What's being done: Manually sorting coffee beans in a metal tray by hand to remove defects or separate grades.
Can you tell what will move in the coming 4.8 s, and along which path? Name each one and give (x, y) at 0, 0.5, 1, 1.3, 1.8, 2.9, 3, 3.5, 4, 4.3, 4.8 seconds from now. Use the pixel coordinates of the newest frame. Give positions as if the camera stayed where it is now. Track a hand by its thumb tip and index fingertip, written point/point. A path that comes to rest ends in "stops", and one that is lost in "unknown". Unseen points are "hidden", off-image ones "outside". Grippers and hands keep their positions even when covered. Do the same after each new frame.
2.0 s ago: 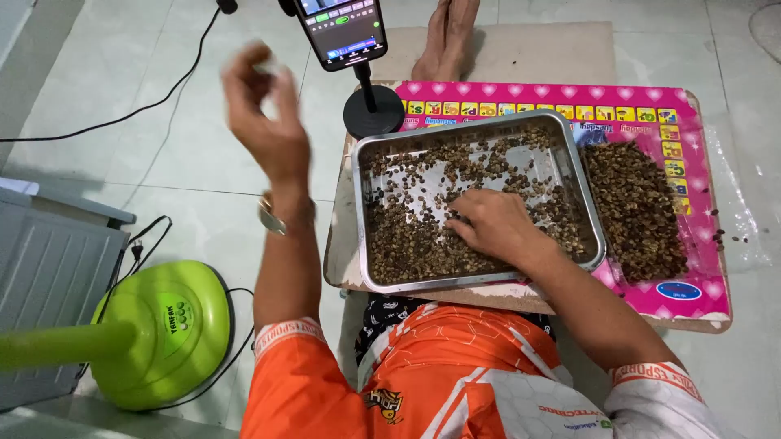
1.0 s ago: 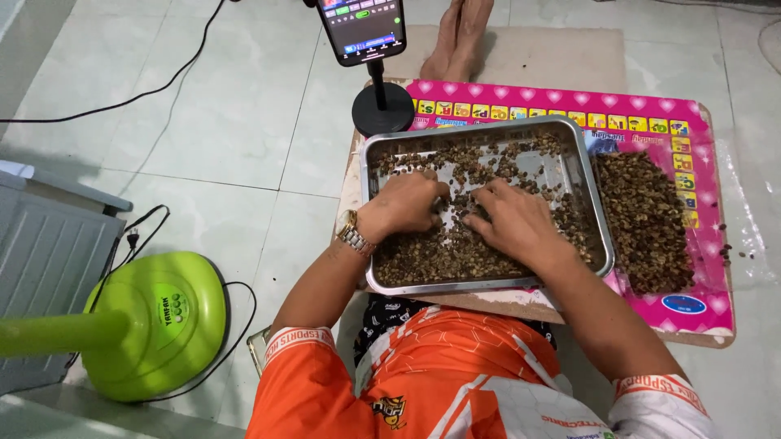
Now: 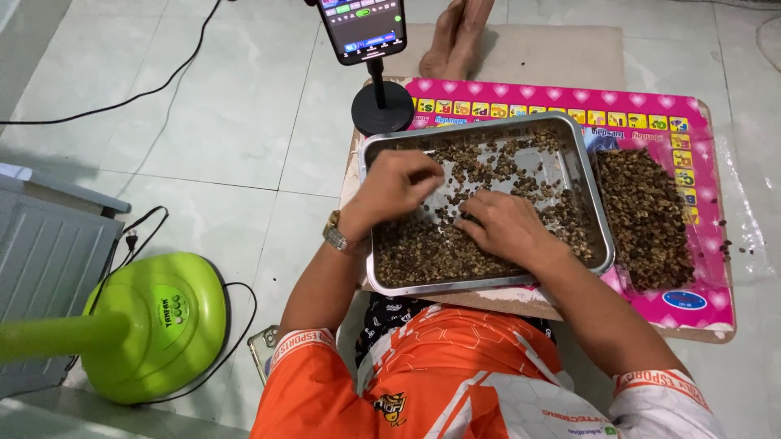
left hand: (439, 180)/(442, 178) (434, 194)/(431, 169) (428, 247)/(429, 238) (442, 224)/(447, 214) (433, 218)/(439, 201) (451, 245)/(455, 231) (451, 244)/(451, 237) (467, 205)/(463, 205) (469, 203)/(473, 197) (469, 201)/(471, 196) (459, 195)/(467, 187)
right hand: (463, 221)/(466, 212) (471, 211)/(477, 187) (466, 241)/(464, 220) (471, 230)/(469, 216) (456, 242)/(460, 220) (495, 179)/(489, 191) (483, 193)/(482, 197) (470, 213)/(471, 199) (470, 206)/(475, 201) (474, 202)/(476, 194) (478, 208)/(481, 211)

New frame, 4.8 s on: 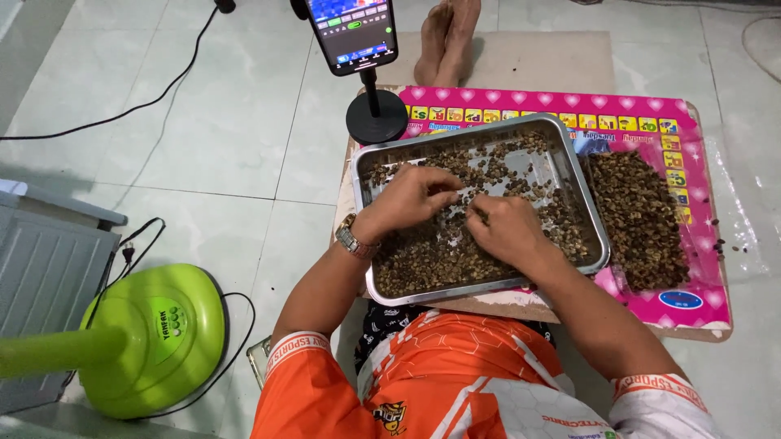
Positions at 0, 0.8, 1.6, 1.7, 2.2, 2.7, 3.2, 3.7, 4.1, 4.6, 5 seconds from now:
pinch of coffee beans: (471, 209) (469, 196) (472, 205) (472, 206) (506, 196) (611, 159) hidden hidden hidden hidden hidden
left hand: (453, 198)/(461, 191) (458, 206)/(465, 201) (471, 212)/(470, 203) (469, 212)/(467, 204) (468, 199)/(464, 193) (455, 213)/(460, 202) (427, 209)/(412, 185) (427, 265)/(440, 234) (438, 232)/(452, 231) (448, 185)/(455, 176) (415, 151)/(423, 137)
right hand: (473, 211)/(476, 213) (481, 195)/(468, 195) (480, 192)/(469, 216) (477, 192)/(471, 215) (512, 183)/(506, 206) (623, 177)/(609, 151) (508, 198)/(521, 178) (463, 263)/(471, 218) (477, 236)/(471, 231) (480, 201)/(477, 187) (471, 222)/(473, 209)

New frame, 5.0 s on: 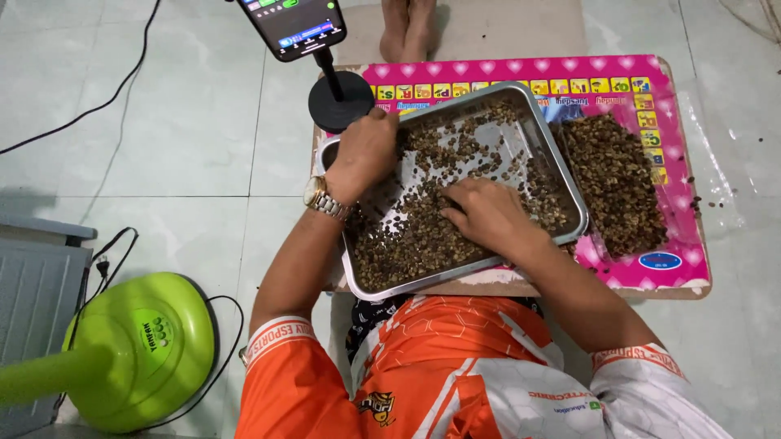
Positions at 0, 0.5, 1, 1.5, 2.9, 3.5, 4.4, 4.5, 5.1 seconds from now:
pinch of coffee beans: hidden hidden (443, 186) (448, 179) (532, 167) hidden hidden hidden hidden
left hand: (384, 141)/(392, 126) (405, 201)/(413, 192) (427, 209)/(433, 209) (444, 184)/(450, 175) (418, 190)/(418, 175) (415, 225)/(418, 213) (437, 174)/(444, 171) (440, 177)/(446, 171) (432, 188)/(442, 192)
right hand: (448, 210)/(449, 196) (450, 223)/(449, 202) (448, 196)/(448, 189) (458, 167)/(443, 173) (538, 179)/(534, 158) (453, 230)/(447, 209) (463, 161)/(448, 156) (460, 166)/(445, 162) (452, 188)/(452, 176)

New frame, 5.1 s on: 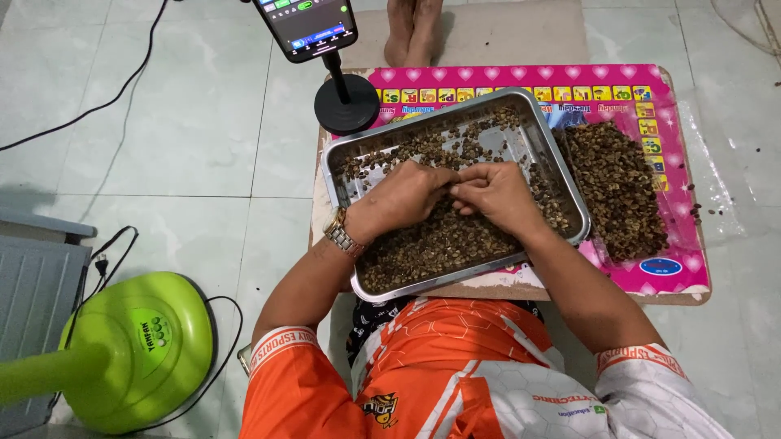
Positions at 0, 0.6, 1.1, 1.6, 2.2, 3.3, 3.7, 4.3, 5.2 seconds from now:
pinch of coffee beans: (453, 184) (464, 185) (612, 138) hidden hidden hidden hidden hidden hidden
pinch of coffee beans: hidden hidden hidden hidden (452, 188) (530, 167) (596, 145) hidden hidden
left hand: (439, 190)/(449, 193) (440, 188)/(449, 182) (435, 196)/(437, 198) (439, 219)/(440, 210) (442, 185)/(443, 184) (451, 198)/(453, 193) (448, 212)/(449, 198) (431, 218)/(430, 210) (451, 186)/(452, 182)
right hand: (458, 190)/(458, 179) (475, 191)/(467, 183) (624, 147)/(615, 129) (481, 212)/(488, 190) (461, 202)/(456, 192) (545, 171)/(530, 169) (607, 159)/(599, 134) (462, 228)/(456, 218) (469, 200)/(460, 185)

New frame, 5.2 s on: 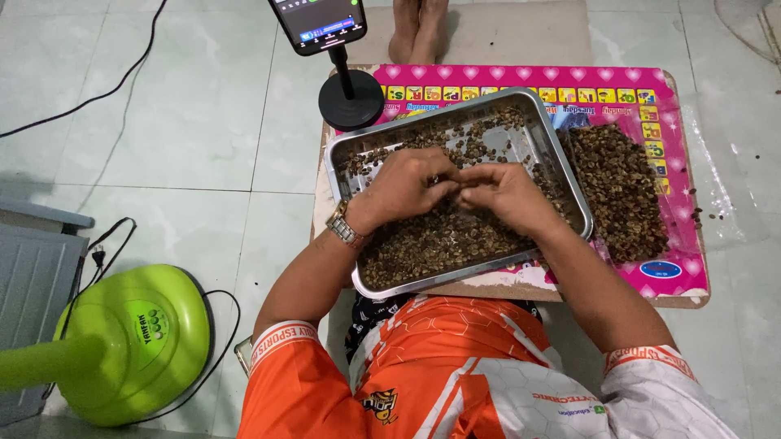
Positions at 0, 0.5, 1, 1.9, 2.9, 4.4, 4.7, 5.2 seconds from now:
pinch of coffee beans: (459, 185) (497, 182) (601, 139) hidden hidden hidden hidden hidden
left hand: (452, 183)/(453, 179) (445, 213)/(445, 202) (444, 215)/(442, 202) (436, 211)/(433, 204) (465, 192)/(464, 182) (437, 229)/(432, 217) (437, 209)/(439, 205) (467, 198)/(469, 189)
right hand: (470, 198)/(461, 182) (505, 191)/(493, 184) (613, 159)/(597, 121) (462, 223)/(458, 218) (506, 182)/(501, 165) (470, 233)/(469, 214) (468, 211)/(464, 206) (477, 175)/(457, 179)

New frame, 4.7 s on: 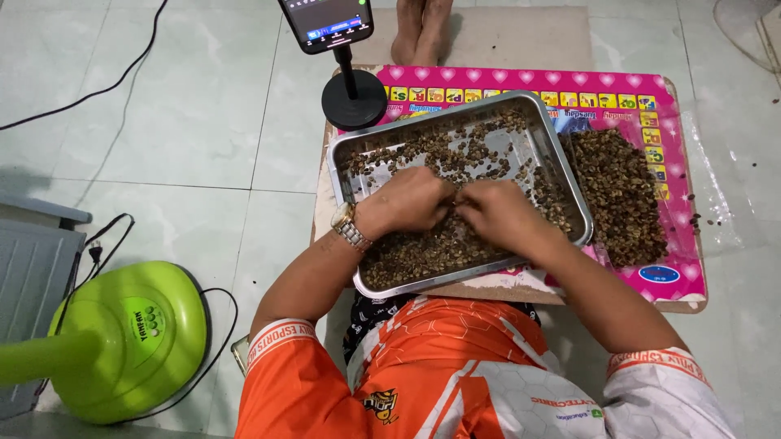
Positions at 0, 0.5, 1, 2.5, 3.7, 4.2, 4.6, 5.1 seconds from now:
pinch of coffee beans: (455, 198) (468, 198) (549, 160) hidden hidden hidden hidden hidden
left hand: (436, 209)/(438, 205) (466, 198)/(469, 190) (464, 193)/(461, 187) (427, 203)/(431, 201) (430, 239)/(445, 217) (400, 265)/(406, 224) (416, 234)/(420, 233) (434, 170)/(445, 175)
right hand: (467, 212)/(463, 206) (476, 176)/(456, 179) (562, 148)/(558, 140) (460, 228)/(450, 225) (465, 242)/(468, 222) (460, 261)/(459, 225) (450, 241)/(448, 228) (468, 182)/(460, 173)

